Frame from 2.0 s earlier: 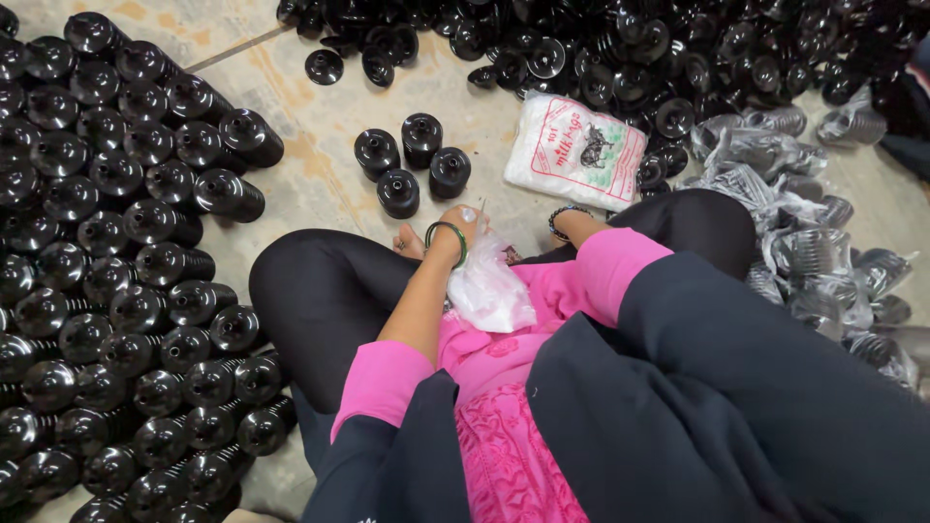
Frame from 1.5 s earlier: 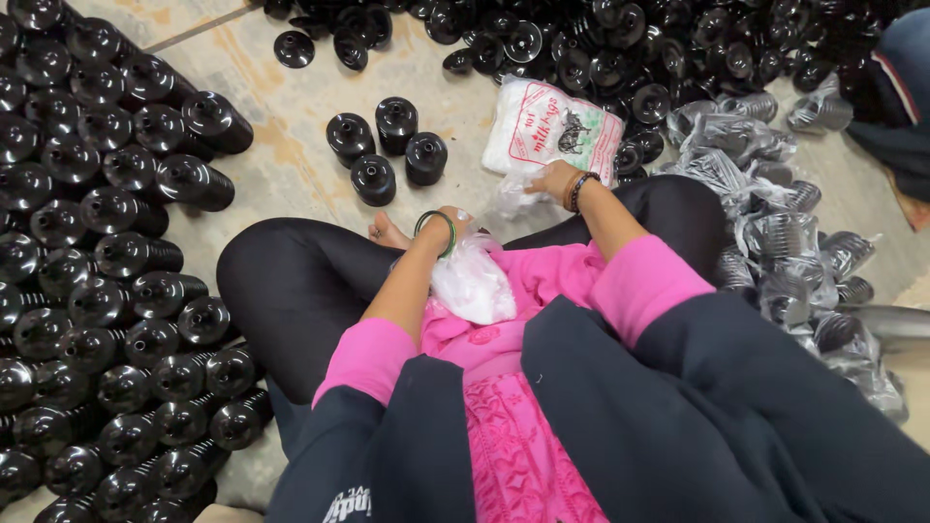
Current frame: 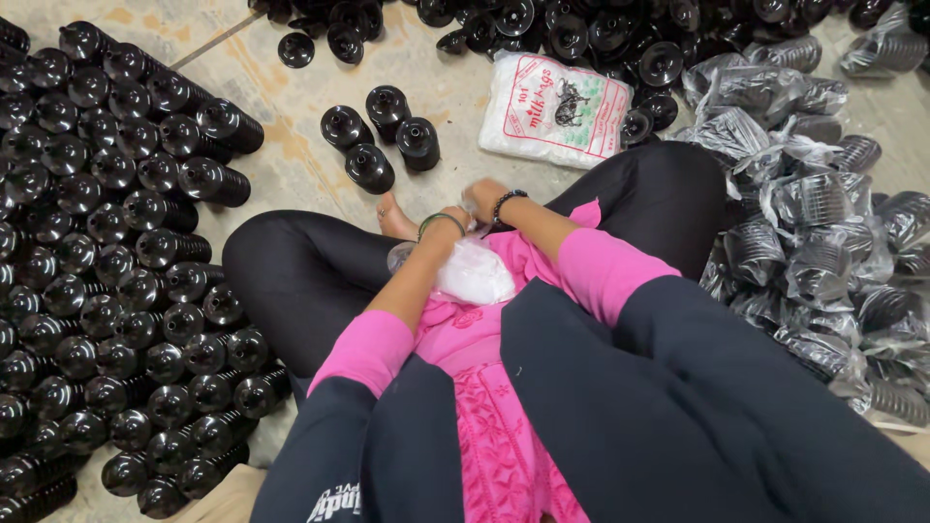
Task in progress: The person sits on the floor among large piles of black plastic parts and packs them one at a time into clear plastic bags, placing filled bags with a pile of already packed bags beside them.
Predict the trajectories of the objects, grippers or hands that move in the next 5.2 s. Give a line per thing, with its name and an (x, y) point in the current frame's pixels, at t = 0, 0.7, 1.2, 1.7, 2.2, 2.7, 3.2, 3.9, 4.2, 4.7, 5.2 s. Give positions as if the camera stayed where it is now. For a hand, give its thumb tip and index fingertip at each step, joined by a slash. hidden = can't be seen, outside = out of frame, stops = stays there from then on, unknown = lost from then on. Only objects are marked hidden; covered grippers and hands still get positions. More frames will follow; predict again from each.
bunch of clear plastic bags: (471, 272) (476, 260) (475, 258) (472, 254) (438, 276) (432, 273) (431, 271) (452, 250) (457, 265) (419, 356) (443, 243)
stack of black plastic parts: (417, 142) (417, 142) (417, 142) (417, 142) (417, 142) (417, 142) (418, 146) (447, 164) stops
clear plastic bag: hidden hidden hidden hidden hidden hidden hidden (459, 279) (464, 287) (493, 322) (455, 199)
left hand: (474, 223)/(470, 222) (477, 229)/(479, 221) (477, 231)/(473, 212) (484, 228)/(481, 210) (439, 213)/(435, 211) (418, 200)/(421, 194) (394, 183)/(398, 190) (431, 188)/(424, 183) (424, 201)/(425, 214) (432, 287)/(436, 302) (426, 170)/(424, 177)
right hand: (471, 211)/(463, 203) (474, 207)/(475, 176) (471, 210)/(469, 204) (479, 227)/(469, 211) (452, 252)/(454, 254) (449, 230)/(474, 235) (415, 167)/(409, 129) (466, 177)/(464, 174) (474, 181)/(474, 191) (505, 242)/(505, 255) (470, 159)/(480, 163)

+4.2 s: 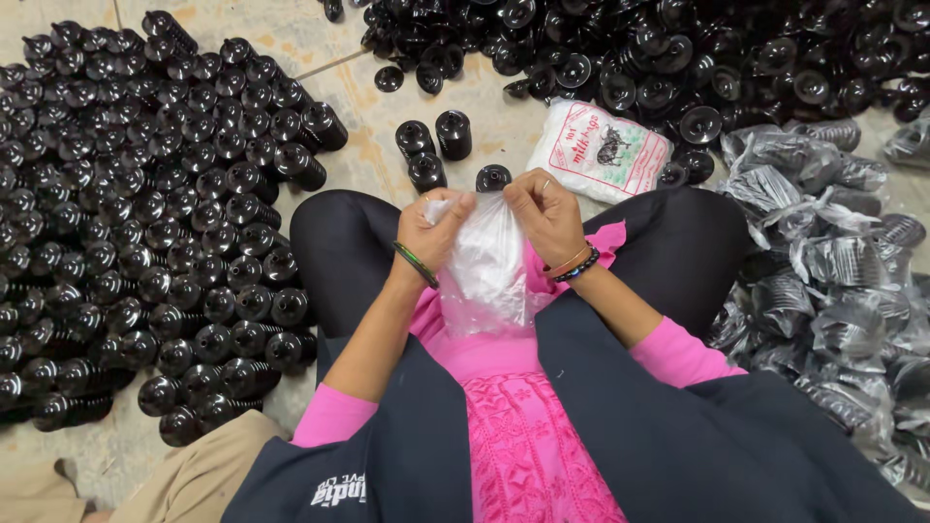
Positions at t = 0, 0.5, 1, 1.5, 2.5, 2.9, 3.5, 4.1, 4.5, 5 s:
bunch of clear plastic bags: (484, 261) (434, 341) (476, 260) (490, 247) (438, 257) (448, 293) (464, 305) (470, 303) (470, 291) (466, 276)
stack of black plastic parts: (493, 180) (493, 180) (493, 180) (508, 192) (501, 159) (501, 194) (500, 252) (510, 261) (504, 242) (496, 218)
clear plastic bag: (487, 283) (508, 325) (495, 222) (512, 212) (511, 181) (498, 222) (497, 242) (503, 249) (507, 239) (497, 217)
left hand: (466, 198)/(464, 212) (458, 280)/(459, 296) (473, 193)/(471, 199) (471, 192)/(464, 201) (461, 193)/(458, 193) (488, 208)/(494, 204) (488, 232)/(475, 230) (480, 236)/(471, 233) (480, 224)/(479, 230) (460, 219)/(448, 228)
right hand: (512, 189)/(511, 200) (532, 253)/(530, 267) (514, 188)/(523, 194) (509, 180)/(513, 181) (567, 174)/(570, 174) (519, 228)/(511, 215) (498, 241)/(499, 233) (506, 231)/(508, 232) (501, 237)/(503, 225) (526, 211)/(531, 213)

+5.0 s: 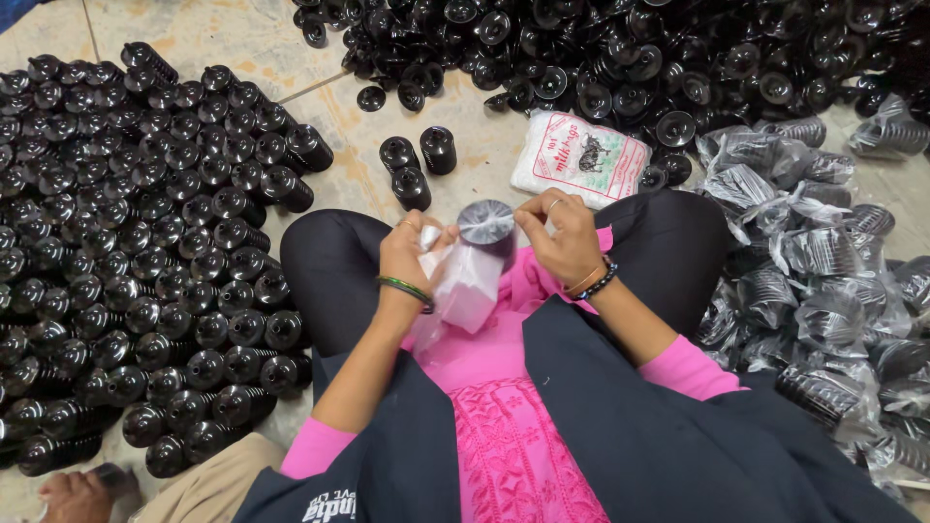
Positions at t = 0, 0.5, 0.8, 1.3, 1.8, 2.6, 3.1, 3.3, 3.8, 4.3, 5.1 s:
bunch of clear plastic bags: (459, 288) (469, 314) (474, 307) (458, 309) (457, 302) (417, 296) (430, 278) (443, 277) (462, 270) (465, 293) (476, 266)
stack of black plastic parts: (487, 230) (509, 262) (507, 263) (504, 265) (501, 266) hidden hidden hidden hidden hidden hidden
stack of black plastic parts: (410, 187) (410, 187) (410, 187) (410, 187) (410, 187) (410, 187) (421, 198) (474, 212) (487, 196) stops
clear plastic bag: (487, 228) (503, 255) (499, 273) (491, 259) (497, 262) hidden hidden hidden hidden hidden hidden
clear plastic bag: hidden hidden hidden hidden hidden hidden hidden hidden (475, 260) (490, 273) (489, 229)
left hand: (451, 232)/(439, 241) (488, 246)/(480, 247) (487, 247)/(478, 246) (487, 253)/(473, 252) (471, 236)/(468, 244) (388, 230)/(394, 240) (402, 235)/(400, 242) (424, 225)/(415, 233) (455, 214)/(454, 221) (457, 233)/(469, 246) (451, 203)/(483, 199)
right hand: (515, 221)/(520, 222) (506, 235)/(506, 230) (496, 253)/(489, 242) (499, 259)/(494, 255) (495, 251)/(495, 236) (707, 291)/(710, 261) (422, 203)/(413, 181) (474, 227)/(472, 198) (481, 218)/(477, 218) (504, 204)/(498, 221) (497, 206)/(506, 209)

